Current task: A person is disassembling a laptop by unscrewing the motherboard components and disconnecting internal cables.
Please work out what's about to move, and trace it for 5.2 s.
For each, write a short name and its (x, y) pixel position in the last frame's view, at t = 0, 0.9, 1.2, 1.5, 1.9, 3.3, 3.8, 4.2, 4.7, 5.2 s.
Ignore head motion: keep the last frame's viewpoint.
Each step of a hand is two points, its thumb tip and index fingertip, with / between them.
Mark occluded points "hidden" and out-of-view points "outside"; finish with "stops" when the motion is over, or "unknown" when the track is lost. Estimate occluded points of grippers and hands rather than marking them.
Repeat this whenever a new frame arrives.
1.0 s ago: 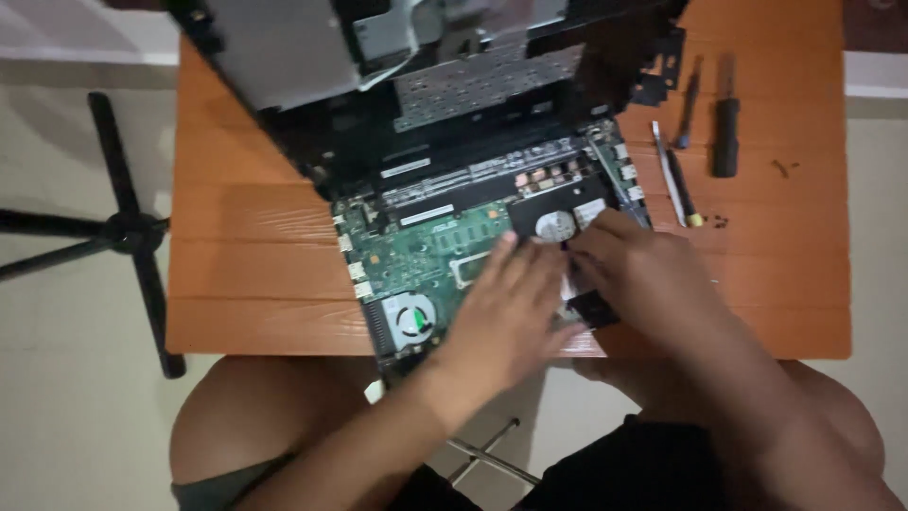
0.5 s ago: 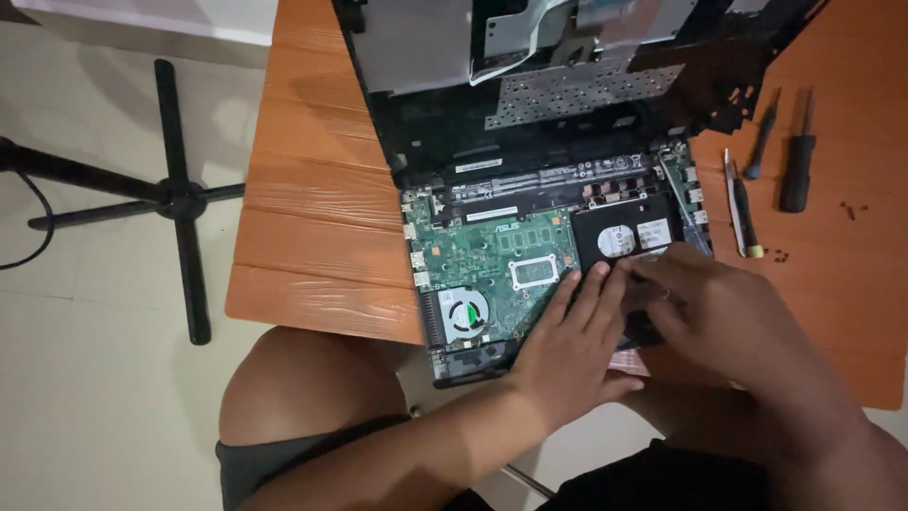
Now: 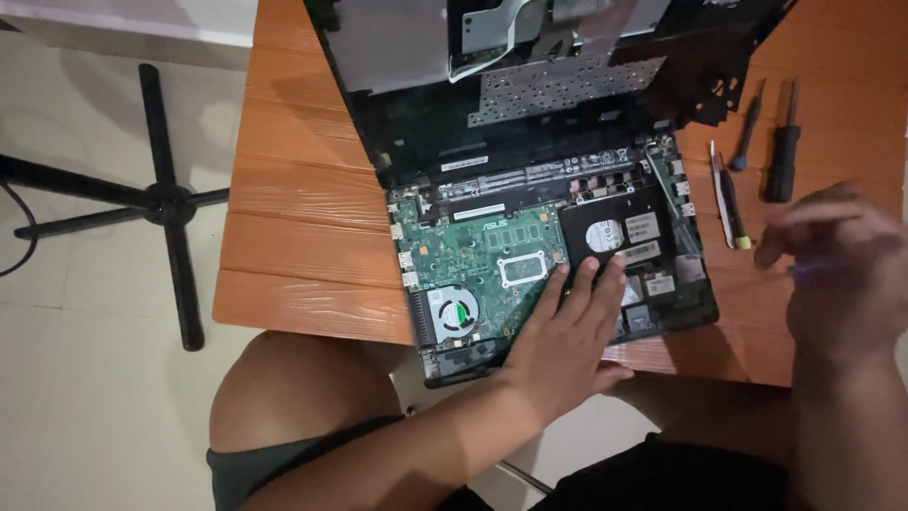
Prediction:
thin screwdriver with translucent purple handle: (797, 270) (574, 295) (541, 313) (533, 327) (533, 333) (535, 327) (580, 267) (552, 312) (543, 316) (538, 333)
left hand: (633, 376)/(626, 281) (606, 347)/(634, 289) (567, 323)/(554, 302) (551, 337)/(541, 319) (546, 351)/(532, 324) (553, 348)/(538, 331) (588, 361)/(619, 319) (600, 326)/(636, 286) (569, 293)/(615, 278) (573, 285)/(622, 276)
right hand: (850, 218)/(779, 230) (587, 299)/(568, 292) (558, 328)/(545, 315) (543, 337)/(531, 324) (546, 328)/(537, 316) (556, 308)/(558, 296) (615, 278)/(606, 266) (572, 308)/(564, 311) (562, 323)/(553, 317) (553, 347)/(542, 333)

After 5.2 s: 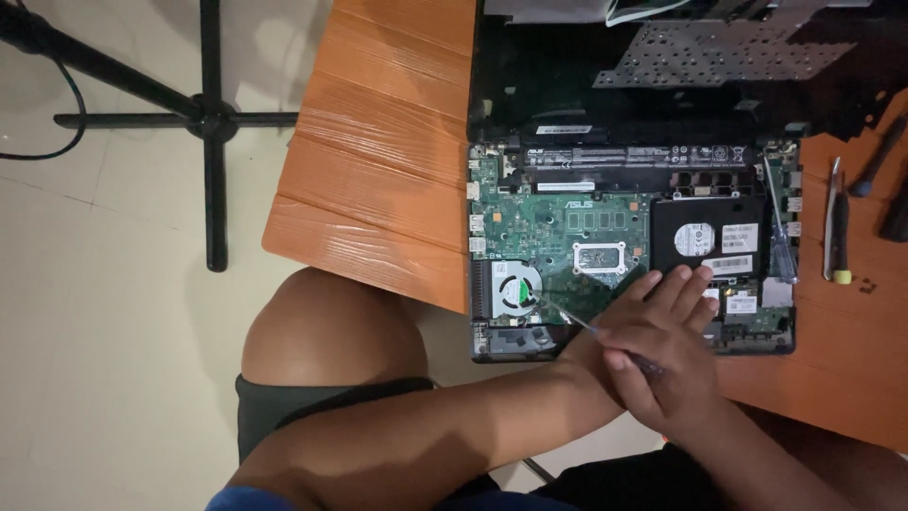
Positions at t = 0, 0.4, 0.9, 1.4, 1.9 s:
thin screwdriver with translucent purple handle: (599, 334) (599, 324) (661, 252) (653, 297) (615, 331)
left hand: (643, 290)/(694, 291) (643, 288)/(695, 291) (635, 290)/(636, 284) (621, 290)/(621, 280) (618, 302)/(615, 290)
right hand: (613, 352)/(604, 335) (620, 351)/(605, 329) (669, 306)/(666, 256) (683, 321)/(645, 300) (641, 352)/(601, 330)

